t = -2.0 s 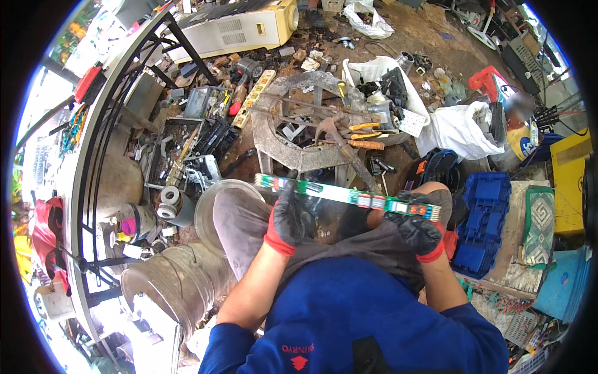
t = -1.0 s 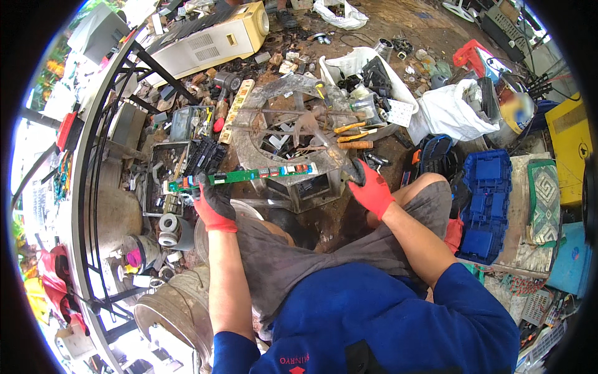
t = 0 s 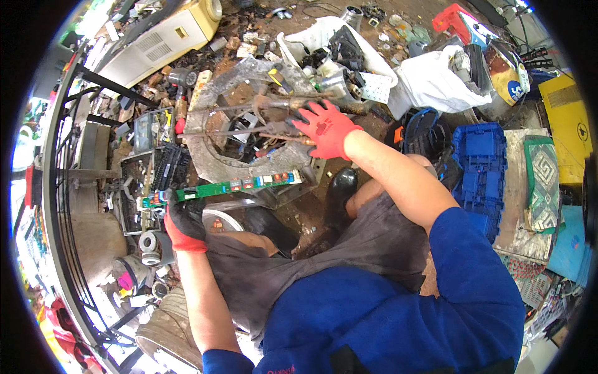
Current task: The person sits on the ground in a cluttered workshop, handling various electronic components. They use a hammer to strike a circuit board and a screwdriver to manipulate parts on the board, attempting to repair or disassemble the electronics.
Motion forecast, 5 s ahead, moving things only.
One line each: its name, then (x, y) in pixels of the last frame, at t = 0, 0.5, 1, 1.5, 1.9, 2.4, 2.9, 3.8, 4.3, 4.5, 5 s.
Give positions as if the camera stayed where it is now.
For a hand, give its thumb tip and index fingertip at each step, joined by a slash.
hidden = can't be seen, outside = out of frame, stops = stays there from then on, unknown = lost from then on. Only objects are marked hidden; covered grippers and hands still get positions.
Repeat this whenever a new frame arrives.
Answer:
long narrow green circuit board: (222, 187) (221, 188) (221, 186) (219, 185) (204, 184) (213, 182) (190, 179) (210, 186) (259, 166) (266, 166) (273, 166)
yellow-handled metal snips: (300, 134) (300, 134) (322, 158) (348, 150) (357, 147) stops
wooden-handled chisel-like screwdriver: (295, 139) (295, 139) (325, 164) (347, 148) (356, 162) stops
left hand: (165, 193)/(180, 186) (165, 194)/(178, 185) (165, 194)/(179, 185) (163, 197)/(174, 186) (159, 216)/(160, 206) (149, 216)/(156, 204) (143, 221)/(150, 203) (172, 191)/(183, 186) (274, 176)/(268, 153) (269, 174)/(264, 154) (272, 179)/(265, 155)
right hand: (310, 148)/(295, 118) (318, 140)/(299, 117) (349, 169)/(327, 147) (364, 155)/(362, 146) (332, 173)/(334, 171) (329, 177)/(331, 176) (284, 226)/(282, 221) (285, 178)/(279, 154) (322, 157)/(316, 134) (357, 134)/(351, 112) (360, 175)/(364, 168)

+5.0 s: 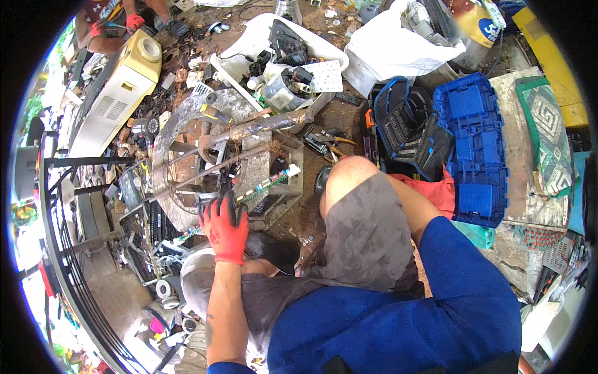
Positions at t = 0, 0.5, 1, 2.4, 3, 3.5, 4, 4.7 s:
long narrow green circuit board: (237, 202) (239, 206) (232, 207) (227, 213) (226, 216) (225, 216) (224, 218) (227, 225)
wooden-handled chisel-like screwdriver: (335, 151) (336, 155) (353, 126) (217, 182) (214, 193) (210, 195) (209, 197) (215, 200)
left hand: (242, 214)/(226, 195) (244, 218)/(223, 195) (244, 211)/(232, 195) (243, 207)/(229, 188) (243, 207)/(233, 190) (244, 206)/(232, 187) (245, 207)/(233, 187) (256, 213)/(243, 192)
right hand: (341, 171)/(345, 162) (342, 176)/(344, 168) (369, 142)/(360, 123) (235, 165)/(210, 136) (230, 177)/(215, 147) (219, 176)/(212, 149) (219, 183)/(212, 150) (226, 191)/(213, 156)

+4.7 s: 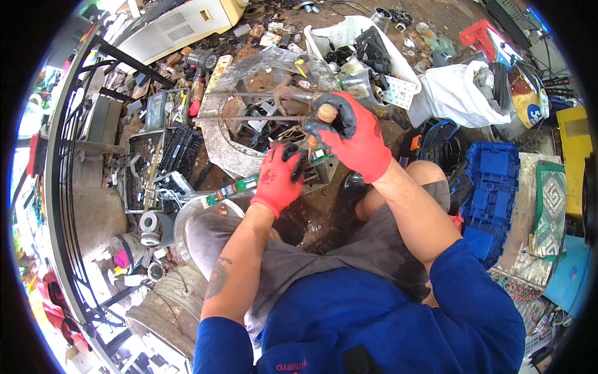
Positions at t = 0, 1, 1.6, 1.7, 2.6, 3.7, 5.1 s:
long narrow green circuit board: (269, 176) (270, 169) (270, 170) (269, 169) (268, 169) (267, 169) (280, 156)
wooden-handled chisel-like screwdriver: (317, 134) (326, 124) (319, 134) (317, 136) (317, 133) (314, 135) (253, 153)
left hand: (302, 177)/(300, 152) (293, 166)/(291, 147) (294, 167)/(295, 147) (295, 168)/(296, 148) (295, 166)/(297, 145) (299, 164)/(296, 144) (280, 161)/(277, 151)
right hand: (317, 135)/(323, 100) (334, 118)/(344, 88) (318, 134)/(329, 99) (316, 138)/(327, 101) (315, 139)/(325, 100) (311, 139)/(323, 98) (454, 115)/(450, 105)

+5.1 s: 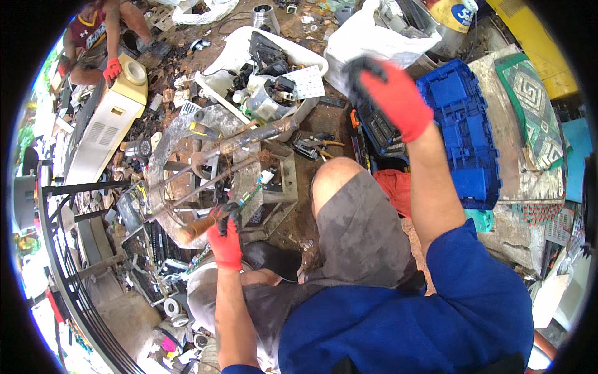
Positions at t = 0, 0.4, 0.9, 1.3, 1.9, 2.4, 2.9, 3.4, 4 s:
long narrow green circuit board: (229, 213) (230, 216) (235, 215) (224, 227) (225, 224) (223, 224) (224, 230) (222, 231) (224, 227)
yellow-handled metal snips: (323, 144) (323, 144) (331, 144) (332, 138) (206, 265) (188, 261) (188, 234) (213, 216) (301, 211)
wooden-handled chisel-like screwdriver: (206, 224) (204, 243) (205, 250) (225, 221) (241, 185) (238, 186) (236, 189) (226, 226) (265, 214)
left hand: (230, 218)/(224, 210) (232, 225)/(226, 215) (235, 229)/(228, 219) (246, 217)/(238, 208) (249, 203)/(237, 193) (246, 205)/(235, 196) (244, 205)/(236, 194) (244, 210)/(239, 195) (241, 208)/(226, 188)
right hand: (352, 83)/(347, 71) (322, 167)/(327, 141) (330, 165)/(332, 144) (345, 144)/(351, 128) (280, 263)/(253, 211) (275, 274)/(261, 204) (231, 238)/(209, 186) (240, 233)/(225, 203) (299, 227)/(295, 204)

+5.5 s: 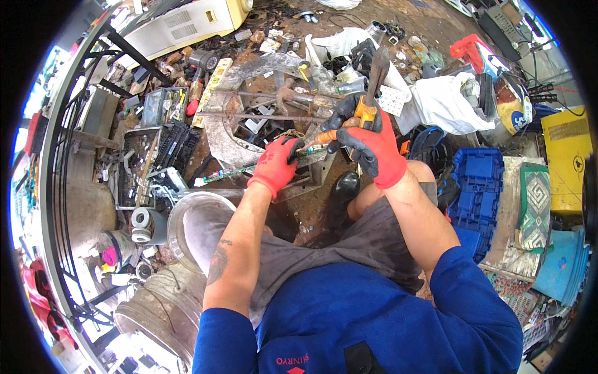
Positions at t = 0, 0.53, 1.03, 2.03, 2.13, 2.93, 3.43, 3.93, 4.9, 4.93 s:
yellow-handled metal snips: (370, 99) (357, 91) (339, 91) (315, 143) (316, 141) (322, 138) (319, 138) (320, 131) (360, 95) (358, 95)
left hand: (294, 162)/(298, 140) (298, 159)/(297, 139) (299, 168)/(298, 153) (292, 169)/(288, 145) (294, 170)/(291, 147) (193, 189)/(182, 171) (192, 216)/(172, 199) (277, 177)/(284, 153) (285, 170)/(278, 146) (286, 170)/(279, 146)
right hand: (343, 132)/(343, 108) (336, 122)/(335, 102) (323, 128)/(324, 101) (317, 161)/(327, 137) (317, 161)/(327, 138) (321, 156)/(332, 133) (321, 155)/(332, 132) (318, 152)/(329, 130) (332, 119)/(350, 94) (331, 120)/(348, 94)

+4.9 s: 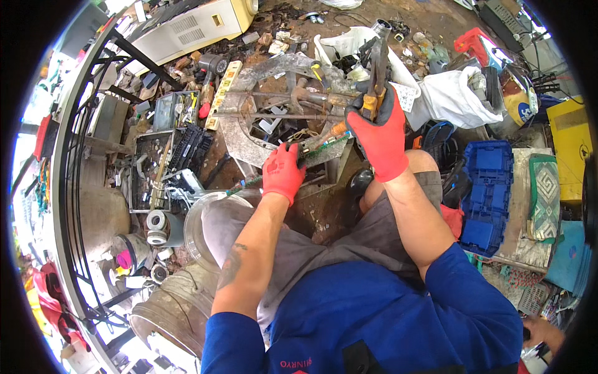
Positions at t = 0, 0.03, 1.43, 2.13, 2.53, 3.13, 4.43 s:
yellow-handled metal snips: (375, 92) (374, 92) (356, 111) (350, 87) (375, 96) (361, 136) (396, 129)
wooden-handled chisel-like screwdriver: (336, 131) (336, 131) (328, 137) (321, 127) (309, 132) (303, 142) (359, 144)
left hand: (303, 168)/(295, 145) (303, 168)/(296, 144) (315, 160)/(311, 141) (314, 150)/(310, 139) (310, 157)/(305, 142) (307, 158)/(301, 144) (306, 163)/(307, 143)
right hand: (350, 115)/(366, 91) (349, 116)/(363, 91) (336, 139)/(344, 94) (338, 122)/(340, 82) (387, 142)/(387, 81) (377, 162)/(390, 103) (388, 147)/(382, 124)

